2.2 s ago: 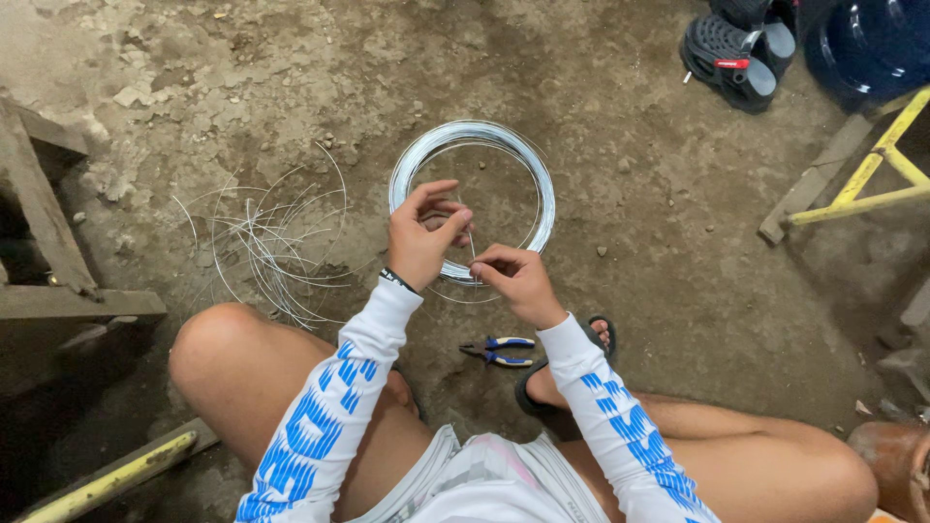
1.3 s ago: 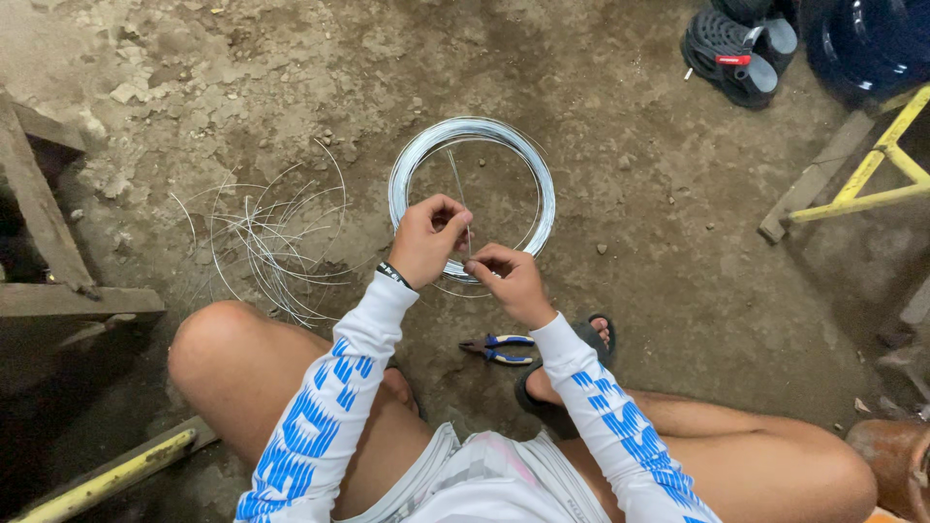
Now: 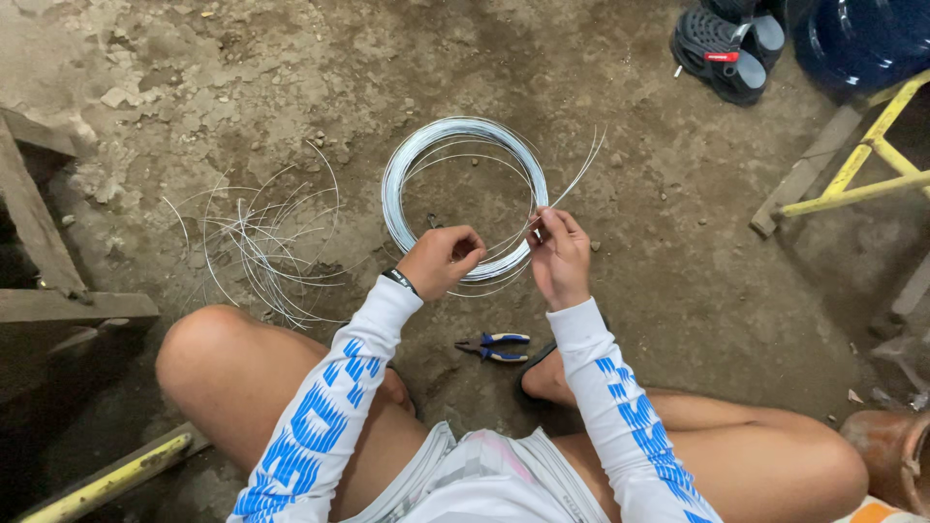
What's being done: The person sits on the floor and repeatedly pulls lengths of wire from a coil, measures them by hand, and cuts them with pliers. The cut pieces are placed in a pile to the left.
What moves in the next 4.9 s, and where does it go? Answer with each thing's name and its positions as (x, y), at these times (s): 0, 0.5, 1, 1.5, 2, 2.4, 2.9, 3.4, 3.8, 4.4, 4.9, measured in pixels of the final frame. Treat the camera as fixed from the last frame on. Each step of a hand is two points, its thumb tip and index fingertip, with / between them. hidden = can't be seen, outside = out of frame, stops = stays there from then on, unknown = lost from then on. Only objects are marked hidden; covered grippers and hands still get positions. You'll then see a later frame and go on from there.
blue-handled pliers: (491, 347) (491, 347) (491, 347) (491, 347) (491, 347) (491, 347) (491, 347) (491, 347) (491, 347) (498, 353) (509, 333)
thin silver wire strands: (538, 216) (523, 234) (513, 262) (497, 256) (463, 243) (453, 230) (444, 219) (446, 219) (447, 214) (451, 199) (455, 191)
left hand: (482, 255)/(478, 252) (481, 254)/(477, 250) (489, 271)/(483, 265) (492, 267)/(486, 259) (469, 251)/(472, 249) (459, 235)/(463, 236) (440, 220)/(444, 220) (438, 218)/(444, 216) (443, 217)/(447, 214) (452, 213)/(455, 213) (454, 216)/(458, 217)
right hand: (550, 216)/(543, 212) (548, 221)/(543, 231) (501, 273)/(499, 262) (501, 260)/(502, 257) (487, 255)/(487, 252) (483, 256)/(482, 254) (479, 260)/(478, 258) (476, 266)/(473, 263) (478, 278)/(479, 255) (511, 374)/(501, 334) (510, 341)/(509, 324)

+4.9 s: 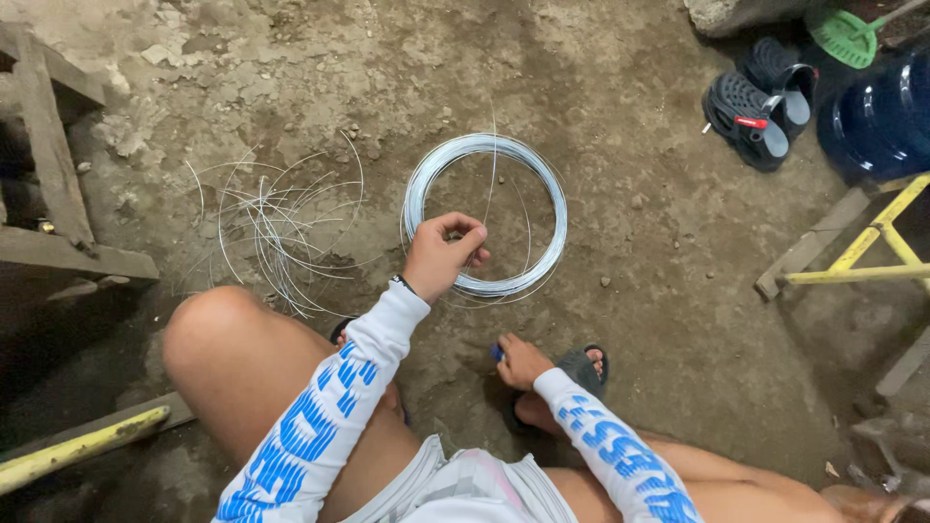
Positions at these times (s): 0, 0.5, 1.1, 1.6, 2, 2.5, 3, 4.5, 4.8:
blue-handled pliers: (500, 353) (524, 262) (523, 265) (519, 262) (519, 262) (517, 262) (512, 258) (528, 251) (508, 259)
thin silver wire strands: (487, 208) (514, 217) (519, 223) (524, 225) (522, 225) (526, 222) (527, 217) (539, 215) (525, 212)
left hand: (482, 231)/(484, 233) (499, 248)/(500, 251) (500, 256)/(501, 260) (501, 262)/(502, 265) (499, 261)/(503, 262) (498, 258)/(501, 259) (495, 253)/(491, 255) (478, 239)/(457, 231) (500, 256)/(492, 246)
right hand: (501, 361)/(503, 344) (527, 278)/(515, 258) (527, 280)/(515, 255) (528, 279)/(514, 253) (528, 278)/(514, 253) (519, 277)/(514, 256) (503, 273)/(504, 261) (516, 263)/(523, 257) (503, 273)/(509, 261)

